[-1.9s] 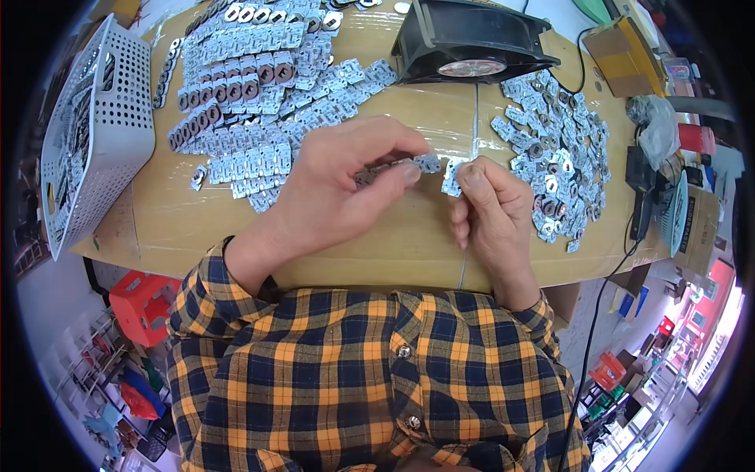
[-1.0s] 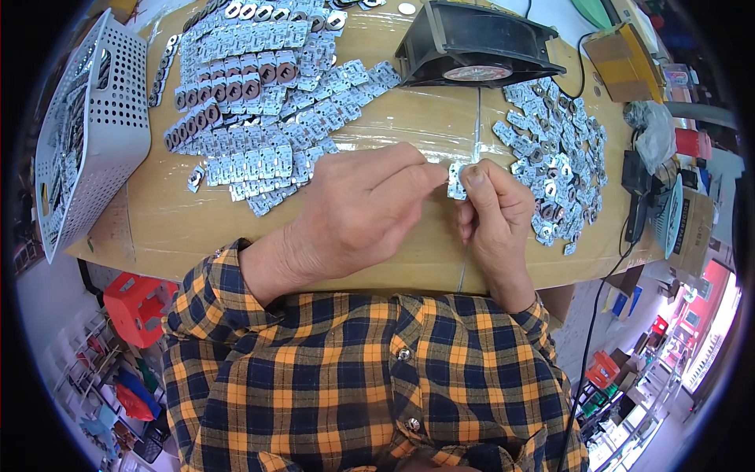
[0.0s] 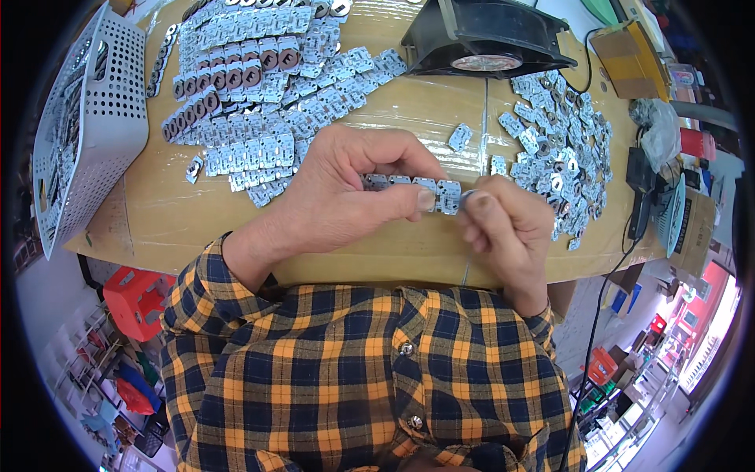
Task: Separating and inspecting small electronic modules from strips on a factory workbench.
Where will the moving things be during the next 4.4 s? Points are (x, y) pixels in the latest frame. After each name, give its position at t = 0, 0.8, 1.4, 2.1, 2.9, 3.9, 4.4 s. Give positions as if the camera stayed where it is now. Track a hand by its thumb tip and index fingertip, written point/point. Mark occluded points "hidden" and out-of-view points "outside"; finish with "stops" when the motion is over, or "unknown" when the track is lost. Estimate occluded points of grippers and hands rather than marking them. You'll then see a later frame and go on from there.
strip of silver metal modules: (412, 191) (393, 173) (399, 165) (400, 170) (414, 186) (419, 154) (418, 175)
small silver metal module: hidden (454, 175) (447, 174) (449, 169) (442, 152) hidden hidden
small silver metal module: hidden hidden hidden hidden hidden (449, 168) (469, 174)
left hand: (430, 200)/(443, 190) (417, 175)/(421, 158) (409, 169)/(423, 159) (408, 176)/(423, 161) (422, 193)/(427, 178) (399, 159)/(418, 139) (412, 186)/(433, 169)
right hand: (465, 199)/(460, 217) (471, 162)/(462, 198) (459, 163)/(455, 196) (468, 154)/(468, 189) (466, 177)/(461, 208) (458, 156)/(456, 189) (484, 167)/(482, 194)

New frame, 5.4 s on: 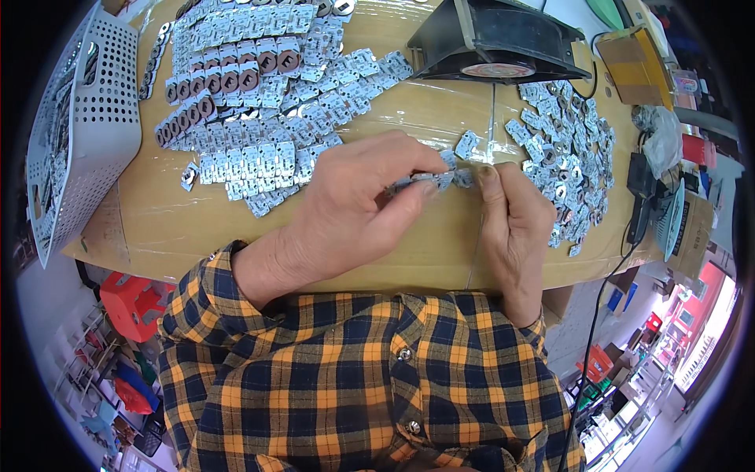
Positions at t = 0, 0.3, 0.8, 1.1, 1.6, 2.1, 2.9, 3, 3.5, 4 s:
strip of silver metal modules: (421, 181) (435, 188) (433, 185) (435, 186) (441, 183) (430, 176) (432, 171) (432, 171) (432, 182) (439, 179)
small silver metal module: hidden hidden hidden hidden hidden (464, 185) (459, 180) (457, 180) (458, 184) (491, 173)
left hand: (418, 190)/(436, 171) (436, 192)/(449, 175) (431, 195)/(447, 174) (430, 194)/(448, 175) (435, 181)/(443, 167) (424, 181)/(438, 160) (416, 178)/(428, 157) (417, 179)/(429, 161) (415, 190)/(438, 175) (433, 183)/(448, 167)
right hand: (487, 169)/(491, 188) (492, 189)/(481, 213) (485, 188)/(470, 213) (489, 187)/(472, 212) (470, 187)/(463, 203) (483, 166)/(472, 202) (477, 162)/(468, 201) (476, 162)/(467, 201) (475, 172)/(466, 209) (515, 194)/(503, 220)

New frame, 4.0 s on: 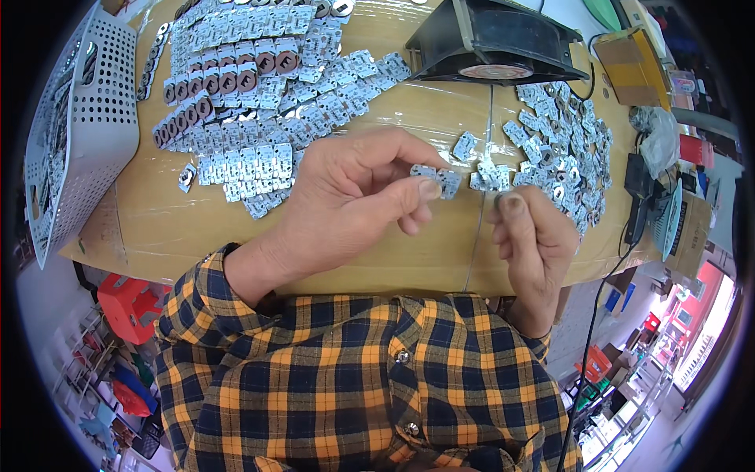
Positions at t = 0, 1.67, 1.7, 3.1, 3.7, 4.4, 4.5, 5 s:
strip of silver metal modules: (435, 181) (432, 183) (432, 183) (441, 185) (452, 194) (446, 183) (446, 182) (449, 176)
left hand: (429, 185)/(444, 168) (421, 186)/(439, 169) (422, 186)/(440, 168) (430, 189)/(441, 173) (438, 196)/(444, 192) (434, 168)/(450, 162) (432, 166)/(450, 160) (432, 187)/(436, 153)
right hand: (511, 194)/(500, 221) (471, 172)/(466, 214) (471, 172)/(465, 213) (499, 185)/(489, 207) (475, 177)/(455, 223) (470, 160)/(456, 205) (469, 161)/(454, 206) (475, 157)/(462, 206)

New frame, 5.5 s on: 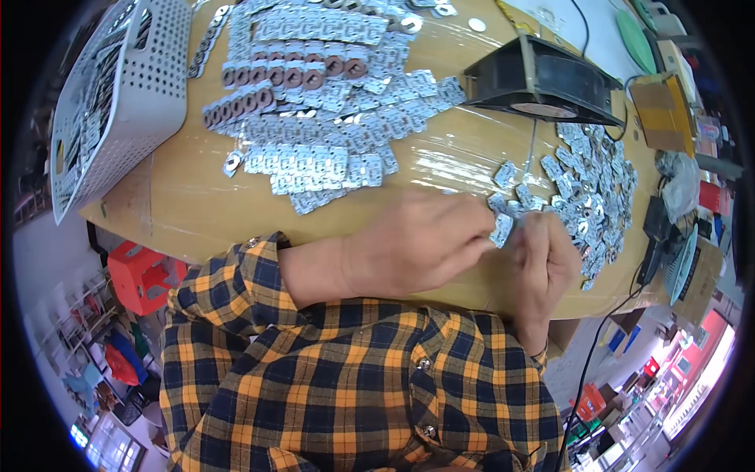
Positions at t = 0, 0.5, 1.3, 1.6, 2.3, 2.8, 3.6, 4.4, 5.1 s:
strip of silver metal modules: (296, 162) (321, 167) (424, 204) (462, 235) (448, 246) (465, 227) (462, 217) (447, 175) (448, 186)
small silver metal module: hidden hidden hidden hidden (486, 252) (496, 224) (486, 223) (486, 183) hidden
left hand: (482, 250)/(488, 227) (306, 173)/(306, 156) (391, 213)/(426, 184) (440, 226)/(475, 201) (460, 258)/(469, 247) (444, 227)/(477, 209) (440, 215)/(462, 204) (438, 181)/(454, 161) (466, 191)/(472, 172)
right hand: (536, 215)/(522, 244) (487, 209)/(467, 243) (492, 242)/(477, 263) (511, 227)/(488, 242) (494, 238)/(480, 270) (514, 214)/(495, 240) (503, 208)/(486, 243) (501, 170)/(488, 203) (539, 192)/(534, 215)

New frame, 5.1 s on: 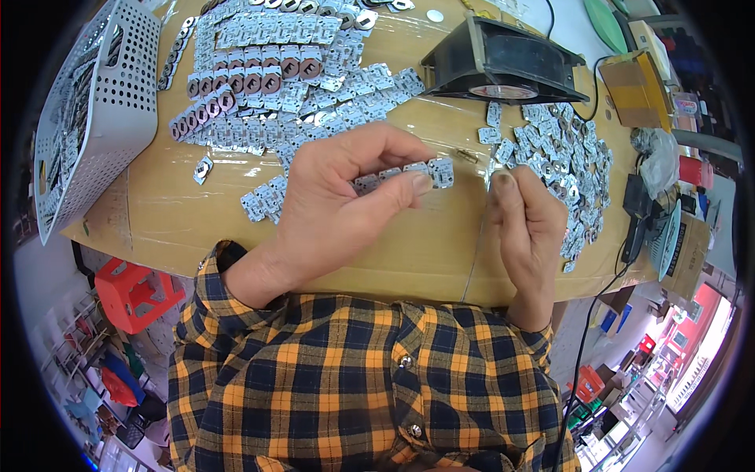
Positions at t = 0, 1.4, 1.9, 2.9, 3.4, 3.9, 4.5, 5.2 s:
strip of silver metal modules: (405, 177) (402, 154) (420, 152) (422, 175) (419, 149) (419, 141) (439, 153) (440, 170)
small silver metal module: hidden hidden hidden hidden (470, 151) (445, 173) (464, 156) (471, 163)
left hand: (422, 180)/(427, 161) (423, 157)/(429, 136) (418, 157)/(436, 142) (440, 173)/(453, 157) (444, 154)/(447, 141) (415, 150)/(430, 127) (424, 162)/(445, 138) (431, 176)/(451, 156)
right hand: (502, 174)/(500, 199) (477, 139)/(474, 176) (468, 141)/(469, 178) (466, 169)/(469, 192) (482, 133)/(479, 175) (457, 154)/(457, 192) (476, 139)/(474, 176) (484, 136)/(488, 172)

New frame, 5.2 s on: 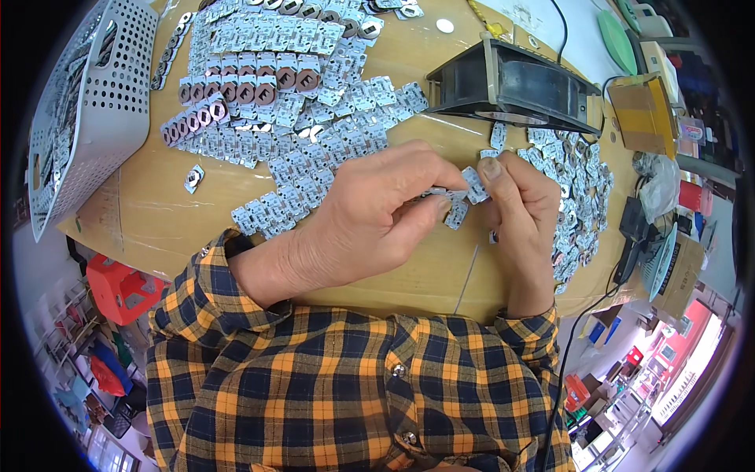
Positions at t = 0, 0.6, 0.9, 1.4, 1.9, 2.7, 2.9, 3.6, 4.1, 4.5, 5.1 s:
strip of silver metal modules: (442, 194) (435, 183) (439, 189) (451, 192) (454, 184) (456, 172) (455, 173) (459, 192) (455, 201) (450, 172) (443, 176)
small silver metal module: hidden hidden hidden (486, 188) (476, 187) (473, 176) (472, 177) (482, 187) (474, 170) hidden hidden
small silver metal module: hidden hidden hidden hidden hidden hidden hidden hidden hidden (478, 177) (464, 187)
left hand: (433, 198)/(456, 180) (446, 190)/(457, 176) (448, 193)/(460, 179) (450, 198)/(461, 190) (441, 186)/(461, 167) (432, 181)/(449, 162) (431, 179)/(448, 162) (441, 195)/(462, 177) (453, 202)/(460, 189) (448, 181)/(462, 165) (432, 183)/(446, 166)
right hand: (491, 159)/(491, 196) (475, 184)/(467, 211) (480, 186)/(473, 211) (496, 172)/(487, 208) (491, 170)/(487, 207) (483, 165)/(482, 199) (480, 167)/(481, 200) (498, 175)/(498, 201) (485, 194)/(477, 215) (498, 161)/(484, 206) (479, 173)/(471, 206)

